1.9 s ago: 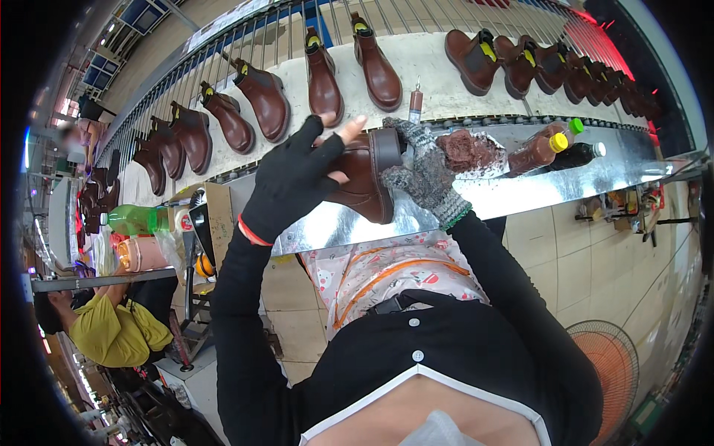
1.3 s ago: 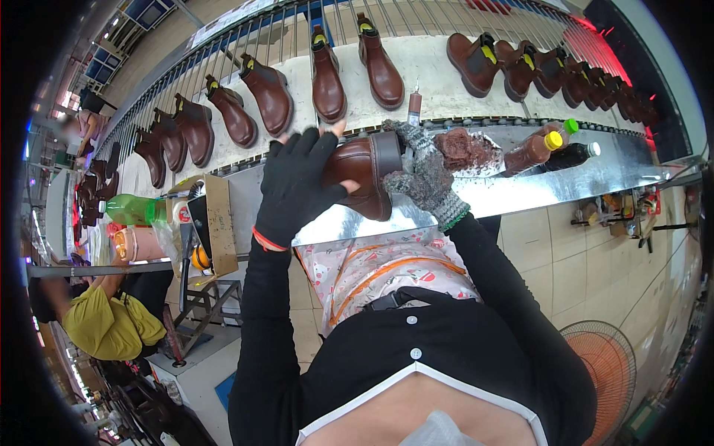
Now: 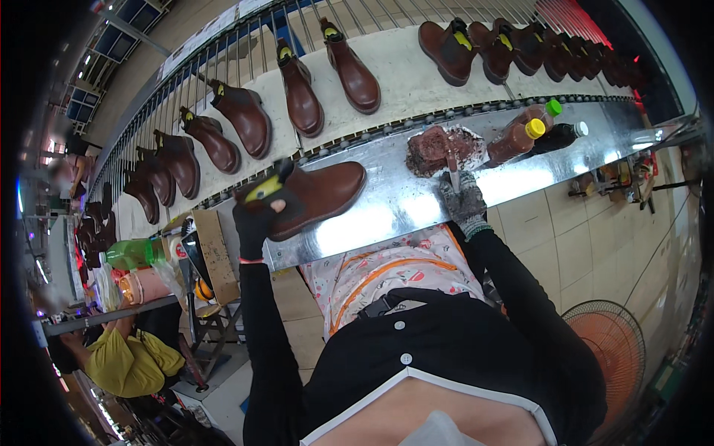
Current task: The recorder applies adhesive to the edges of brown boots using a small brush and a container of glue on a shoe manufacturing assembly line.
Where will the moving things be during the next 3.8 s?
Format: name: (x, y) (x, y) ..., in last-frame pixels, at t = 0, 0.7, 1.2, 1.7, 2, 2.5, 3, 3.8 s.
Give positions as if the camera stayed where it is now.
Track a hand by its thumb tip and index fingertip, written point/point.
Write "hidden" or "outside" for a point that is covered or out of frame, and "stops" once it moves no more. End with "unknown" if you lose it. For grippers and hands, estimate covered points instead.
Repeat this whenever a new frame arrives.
brown leather ankle boot: (307, 197) (398, 52) (404, 51) stops
brown leather ankle boot: (353, 71) (353, 71) (352, 77) (322, 143) (249, 219) (238, 229) (221, 234) (211, 252)
brown leather ankle boot: (493, 51) (493, 51) (493, 51) (493, 51) (493, 51) (493, 51) (525, 42) (365, 188)
syringe-like glue applicator: (453, 171) (446, 190) (451, 199) (464, 200) (569, 55) (515, 60) hidden hidden
left hand: (281, 203)/(265, 186) (407, 65)/(379, 59) (357, 58)/(331, 62) (315, 150)/(309, 134) (237, 219)/(233, 213) (227, 217)/(219, 224) (217, 226)/(202, 231) (328, 257)/(299, 177)
right hand: (442, 185)/(448, 179) (436, 200)/(444, 186) (439, 206)/(447, 188) (459, 214)/(463, 183) (554, 103)/(555, 76) (508, 54)/(525, 47) (539, 23)/(548, 11) (387, 66)/(379, 69)

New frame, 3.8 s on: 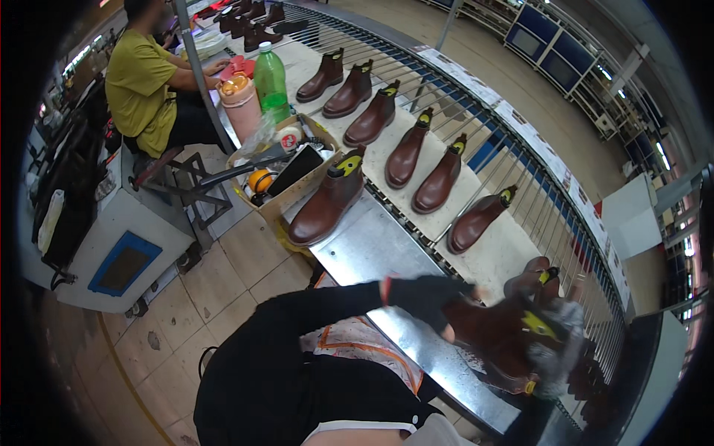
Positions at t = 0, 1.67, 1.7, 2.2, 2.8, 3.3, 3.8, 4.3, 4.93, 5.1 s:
brown leather ankle boot: (504, 338) (407, 291) (409, 290) (406, 293) (405, 293) (406, 293) (499, 274) (517, 265) (522, 272) (522, 272)
syringe-like glue applicator: hidden (455, 356) (454, 351) (445, 295) (441, 289) (443, 307) (457, 367) stops
left hand: (448, 338)/(482, 292) (413, 293)/(409, 277) (413, 293)/(410, 279) (412, 292)/(408, 272) (411, 293)/(407, 273) (410, 289)/(408, 276) (495, 278)/(505, 256) (516, 276)/(517, 273) (492, 244)/(485, 216) (492, 243)/(485, 214)
right hand: (575, 328)/(565, 318) (446, 372)/(449, 366) (443, 370)/(446, 363) (433, 313)/(438, 304) (434, 306)/(434, 303) (445, 329)/(448, 317) (443, 363)/(465, 366) stops

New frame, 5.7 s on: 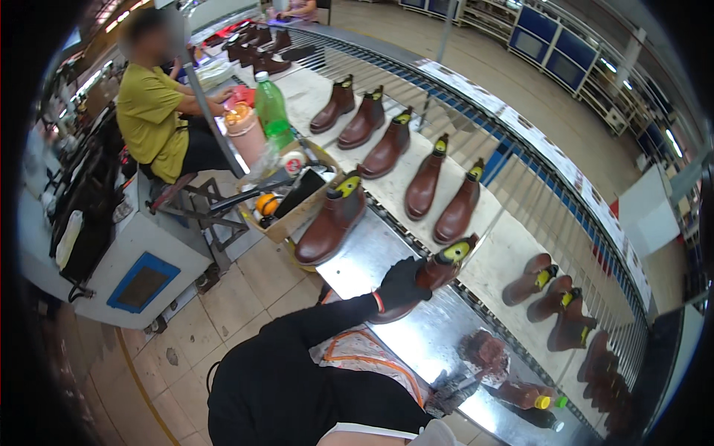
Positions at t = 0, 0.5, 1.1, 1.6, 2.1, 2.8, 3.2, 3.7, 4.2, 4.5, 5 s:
brown leather ankle boot: (427, 277) (403, 299) (428, 299) (440, 310) (443, 314) (444, 313) (436, 292) (429, 283) (417, 275) stops
syringe-like glue applicator: (460, 386) (460, 384) (461, 381) (473, 370) (478, 341) (476, 334) (465, 306) (448, 305) (430, 309) (428, 312) (428, 336)
left hand: (429, 295)/(427, 264) (425, 267)/(431, 249) (426, 222)/(421, 268) (444, 249)/(427, 298) (454, 258)/(430, 304) (456, 255)/(433, 302) (438, 216)/(429, 262) (422, 205)/(421, 248) (402, 210)/(419, 213) (395, 203)/(412, 216) (391, 196)/(408, 222)
right hand: (465, 378)/(479, 374) (463, 387)/(462, 373) (448, 388)/(471, 384) (461, 387)/(466, 381) (456, 377)/(469, 360) (467, 367)/(468, 354) (462, 333)/(457, 327) (442, 329)/(437, 319) (433, 330)/(426, 330) (433, 332)/(428, 333) (435, 354)/(425, 351)

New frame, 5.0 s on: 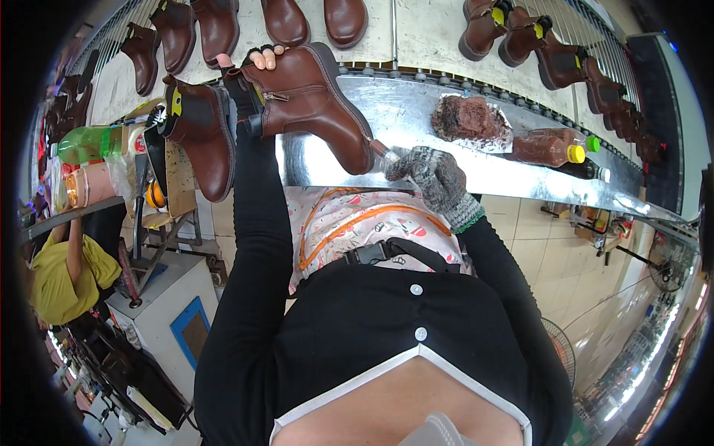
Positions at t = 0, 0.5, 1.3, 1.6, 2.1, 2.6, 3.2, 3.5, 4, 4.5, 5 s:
brown leather ankle boot: (309, 104) (336, 98) (347, 118) (361, 136) (382, 142) (397, 134) (402, 103) (423, 16) (444, 12) stops
brown leather ankle boot: (345, 20) (345, 20) (345, 20) (345, 20) (345, 20) (345, 20) (345, 20) (345, 20) (345, 20) (360, 9) (347, 112)
syringe-like glue applicator: (385, 153) (416, 154) (436, 140) (433, 140) (429, 160) (460, 191) (490, 181) (465, 156) (459, 164) (458, 162) (463, 156)
left hand: (216, 65)/(252, 67) (261, 33)/(291, 33) (310, 100)/(266, 86) (330, 150)/(297, 124) (364, 177)/(361, 154) (382, 157)/(377, 136) (365, 110)/(369, 105) (414, 10)/(411, 15) outside (369, 6)/(343, 3) (359, 120)/(337, 96)
right hand: (408, 168)/(396, 171) (458, 140)/(420, 154) (448, 137)/(434, 141) (454, 136)/(428, 140) (444, 179)/(439, 174) (486, 220)/(461, 214) (484, 210)/(502, 175) (455, 165)/(458, 151) (458, 168)/(451, 158) (463, 166)/(453, 154) (468, 162)/(452, 155)

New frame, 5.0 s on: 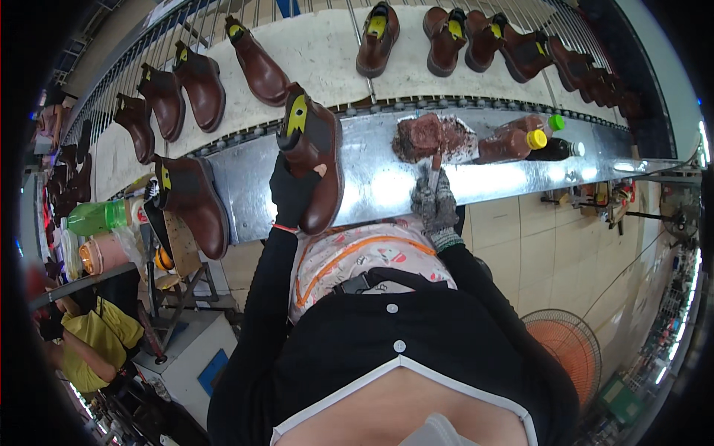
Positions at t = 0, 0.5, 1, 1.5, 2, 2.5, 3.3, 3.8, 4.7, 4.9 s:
brown leather ankle boot: (312, 159) (319, 166) (311, 166) (328, 173) (330, 174) (327, 173) (286, 150) (286, 146) (302, 145) (306, 155)
syringe-like glue applicator: (434, 173) (430, 175) (429, 178) (419, 163) (396, 167) (392, 162) (343, 166) (357, 176) (395, 165) (397, 158)
left hand: (323, 165)/(301, 147) (310, 86)/(335, 108) (223, 177)/(294, 163) (244, 196)/(312, 186) (253, 205)/(314, 191) (247, 198)/(312, 185) (192, 134)/(240, 133) (196, 118)/(236, 110) (250, 125)/(242, 118) (275, 152)/(249, 147)
right hand: (440, 177)/(424, 174) (419, 193)/(436, 164) (432, 196)/(434, 176) (441, 202)/(436, 181) (412, 235)/(410, 191) (423, 211)/(416, 191) (367, 177)/(362, 183) (374, 181)/(367, 189) (433, 145)/(400, 161) (416, 144)/(397, 161)

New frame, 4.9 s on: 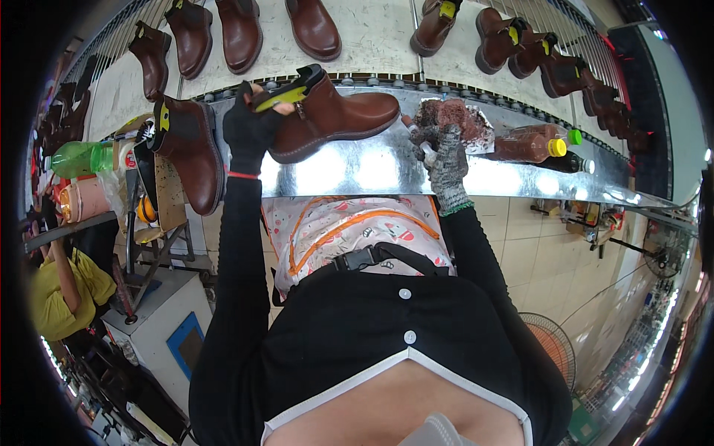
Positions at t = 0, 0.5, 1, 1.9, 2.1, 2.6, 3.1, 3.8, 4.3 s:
brown leather ankle boot: (324, 115) (348, 134) (353, 138) (361, 129) (359, 127) (378, 36) (386, 9) (394, 13) (394, 13)
brown leather ankle boot: (315, 27) (315, 27) (315, 27) (315, 27) (315, 27) (315, 27) (315, 27) (330, 9) (316, 90)
syringe-like glue applicator: (417, 136) (404, 126) (399, 156) (423, 189) (422, 190) (443, 156) (441, 163) (438, 163) (440, 155)
left hand: (295, 105)/(264, 95) (330, 165)/(303, 144) (334, 192)/(326, 162) (353, 166)/(352, 147) (346, 166)/(348, 147) (355, 47)/(364, 43) (392, 21)/(375, 11) (338, 31)/(303, 18) (315, 123)/(293, 92)
right hand: (441, 127)/(416, 139) (424, 129)/(401, 137) (418, 147)/(397, 159) (440, 220)/(424, 214) (443, 226)/(425, 217) (437, 164)/(434, 154) (448, 167)/(430, 160) (425, 171)/(428, 163) (439, 163)/(430, 156)

